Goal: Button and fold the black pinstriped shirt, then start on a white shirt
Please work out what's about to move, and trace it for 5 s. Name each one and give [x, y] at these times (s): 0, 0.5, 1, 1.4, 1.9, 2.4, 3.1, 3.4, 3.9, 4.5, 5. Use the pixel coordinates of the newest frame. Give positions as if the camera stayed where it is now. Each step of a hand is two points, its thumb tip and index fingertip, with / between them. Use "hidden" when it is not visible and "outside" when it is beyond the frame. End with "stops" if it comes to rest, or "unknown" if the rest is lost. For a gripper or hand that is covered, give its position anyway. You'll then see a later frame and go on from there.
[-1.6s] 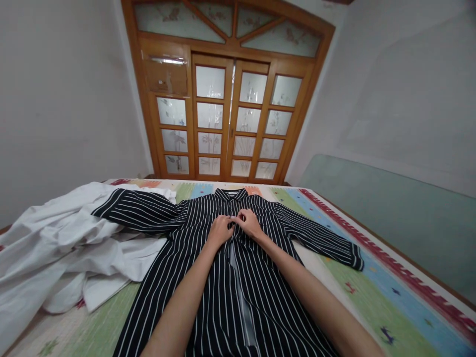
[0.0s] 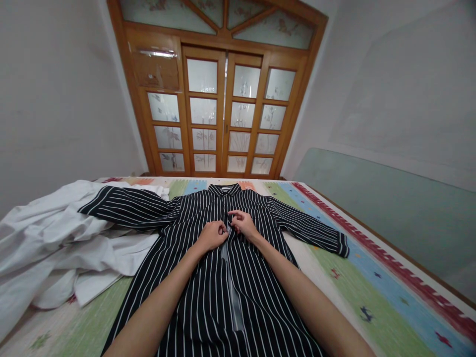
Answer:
left hand: [224, 234]/[226, 235] [225, 222]/[225, 224] [229, 225]/[225, 224] [227, 225]/[227, 224] [225, 225]/[227, 222] [225, 224]/[226, 225] [223, 224]/[225, 227] [223, 226]/[224, 226] [223, 227]/[222, 223] [223, 227]/[222, 223] [224, 230]/[227, 227]
right hand: [233, 223]/[227, 215] [230, 224]/[226, 219] [229, 223]/[227, 220] [230, 223]/[227, 220] [227, 224]/[227, 219] [225, 226]/[227, 224] [225, 228]/[225, 225] [224, 229]/[225, 226] [225, 230]/[224, 227] [228, 227]/[226, 228] [229, 224]/[225, 222]

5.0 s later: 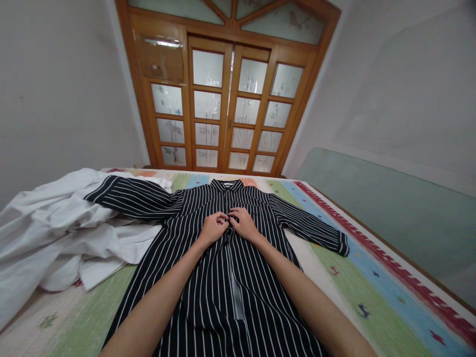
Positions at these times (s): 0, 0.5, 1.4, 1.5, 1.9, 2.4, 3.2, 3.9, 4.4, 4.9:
black pinstriped shirt: [227, 251] [225, 254] [226, 261] stops
left hand: [226, 225]/[229, 222] [225, 226]/[230, 224] [220, 242]/[225, 244] [222, 244]/[225, 245] [223, 245]/[224, 247] [226, 246]/[228, 249] [228, 244]/[229, 247] stops
right hand: [231, 219]/[226, 217] [230, 219]/[223, 217] [228, 244]/[234, 245] [231, 242]/[234, 245] [235, 239]/[234, 242] [233, 240]/[231, 242] [232, 242]/[232, 245] [232, 245]/[230, 245] [227, 248]/[229, 245] [227, 248]/[229, 246]

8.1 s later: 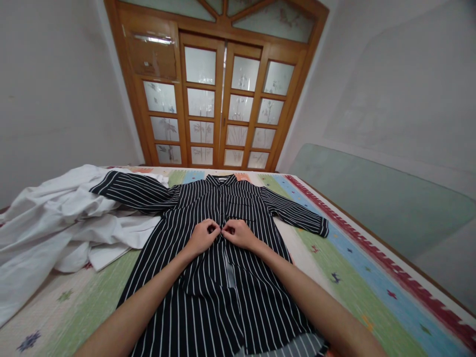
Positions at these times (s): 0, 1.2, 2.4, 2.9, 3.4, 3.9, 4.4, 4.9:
left hand: [218, 229]/[219, 231] [224, 254]/[223, 256] [231, 256]/[218, 250] [230, 256]/[218, 250] [230, 253]/[220, 249] [231, 256]/[223, 252] [228, 254]/[226, 255] [227, 254]/[223, 251]
right hand: [223, 233]/[222, 235] [235, 249]/[234, 251] [228, 257]/[230, 254] [228, 260]/[231, 254] [228, 256]/[230, 254] [226, 258]/[229, 257] stops

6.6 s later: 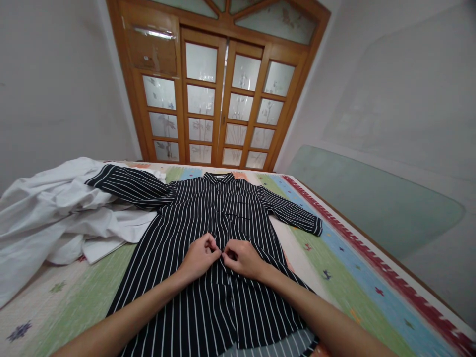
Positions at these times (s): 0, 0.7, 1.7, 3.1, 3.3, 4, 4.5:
left hand: [219, 253]/[215, 250] [220, 315]/[218, 312] [223, 299]/[223, 302] [230, 291]/[229, 286] [232, 290]/[227, 279] stops
right hand: [224, 256]/[225, 260] [227, 267]/[227, 264] [232, 282]/[234, 278] [235, 288]/[235, 275] [234, 287]/[233, 276] [232, 287]/[231, 280] [233, 285]/[232, 279]

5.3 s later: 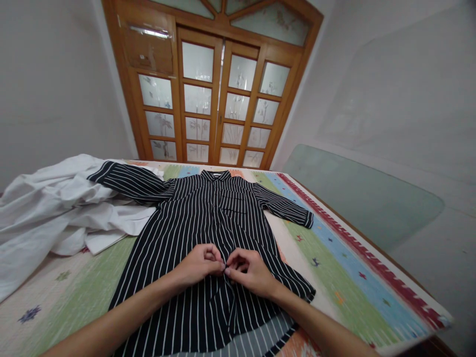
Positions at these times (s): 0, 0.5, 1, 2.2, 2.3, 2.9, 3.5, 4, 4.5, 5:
left hand: [224, 270]/[220, 264] [225, 279]/[220, 264] [225, 278]/[221, 272] [234, 267]/[225, 279] [233, 268]/[225, 279] [229, 268]/[223, 277] [227, 263]/[220, 274] [228, 264]/[220, 272] [188, 258]/[179, 267] [142, 288]/[123, 300]
right hand: [222, 273]/[226, 269] [223, 272]/[226, 269] [224, 271]/[227, 270] [225, 268]/[226, 270] [224, 269]/[225, 269] [224, 276]/[224, 271] [226, 274]/[224, 270] [225, 269]/[225, 271] [253, 264]/[251, 261] [293, 286]/[291, 280]

